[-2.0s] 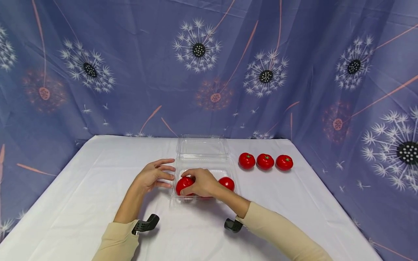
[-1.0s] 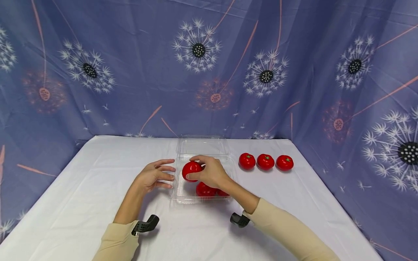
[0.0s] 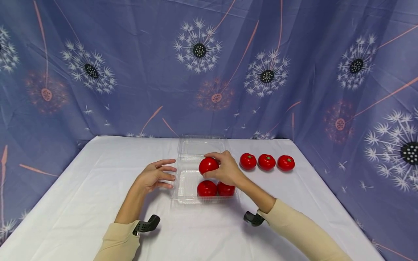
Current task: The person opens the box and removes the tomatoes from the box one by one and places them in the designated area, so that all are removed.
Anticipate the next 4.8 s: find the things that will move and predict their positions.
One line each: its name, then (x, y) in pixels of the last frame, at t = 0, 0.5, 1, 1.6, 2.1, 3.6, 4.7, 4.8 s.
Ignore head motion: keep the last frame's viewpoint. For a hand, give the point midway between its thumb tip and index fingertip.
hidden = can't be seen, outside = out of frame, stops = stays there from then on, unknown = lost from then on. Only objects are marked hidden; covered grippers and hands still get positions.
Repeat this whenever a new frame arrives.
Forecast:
red tomato: (209, 167) (213, 164) (216, 164) (217, 165) (220, 166) (225, 164) (249, 164) (251, 166)
right hand: (203, 167) (210, 163) (214, 164) (215, 165) (215, 163) (222, 162) (249, 163) (251, 164)

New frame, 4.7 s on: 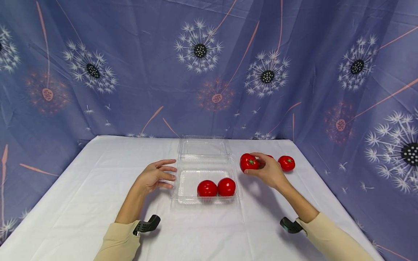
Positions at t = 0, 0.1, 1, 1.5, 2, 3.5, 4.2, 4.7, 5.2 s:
red tomato: (250, 164) (251, 166) (253, 174) (254, 176) (254, 176) hidden (254, 176) stops
right hand: (249, 163) (251, 164) (253, 173) (253, 175) (253, 176) (222, 168) (210, 178) (210, 182) (209, 185)

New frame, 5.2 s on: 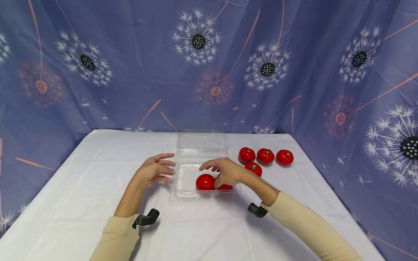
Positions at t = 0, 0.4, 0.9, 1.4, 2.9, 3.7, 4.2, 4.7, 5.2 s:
red tomato: (206, 183) (206, 183) (205, 183) (205, 183) (203, 174) (212, 165) (217, 163) (217, 164) (220, 162)
right hand: (207, 180) (206, 182) (206, 186) (206, 186) (202, 176) (209, 168) (215, 164) stops

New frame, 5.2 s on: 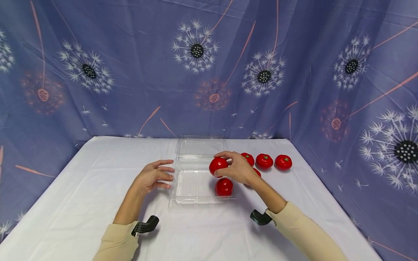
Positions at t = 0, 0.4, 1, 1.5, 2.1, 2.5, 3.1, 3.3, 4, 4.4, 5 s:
red tomato: (219, 167) (218, 165) (223, 163) (237, 160) (256, 160) (264, 162) (270, 167) (271, 169) (271, 173) stops
right hand: (214, 166) (215, 165) (221, 163) (236, 158) (255, 158) (263, 161) (269, 166) (271, 168) (270, 172) (270, 174) (269, 175)

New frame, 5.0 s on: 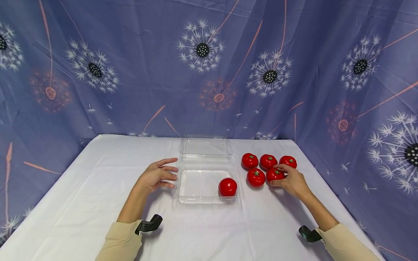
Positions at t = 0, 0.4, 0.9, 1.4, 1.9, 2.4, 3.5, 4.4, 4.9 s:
red tomato: (227, 187) (227, 187) (227, 187) (227, 187) (227, 187) (227, 187) (224, 186) (222, 185) (219, 183)
right hand: (274, 176) (275, 174) (266, 165) (242, 171) (232, 180) (230, 187) (223, 186) (221, 185) (218, 184)

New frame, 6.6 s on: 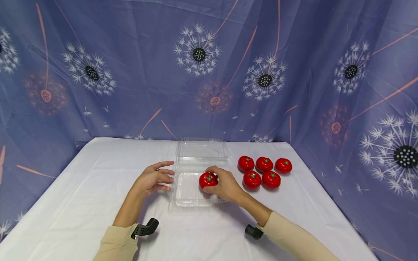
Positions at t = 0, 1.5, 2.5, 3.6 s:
red tomato: (208, 181) (208, 178) (230, 163) (284, 162)
right hand: (204, 182) (204, 178) (227, 162) (283, 159)

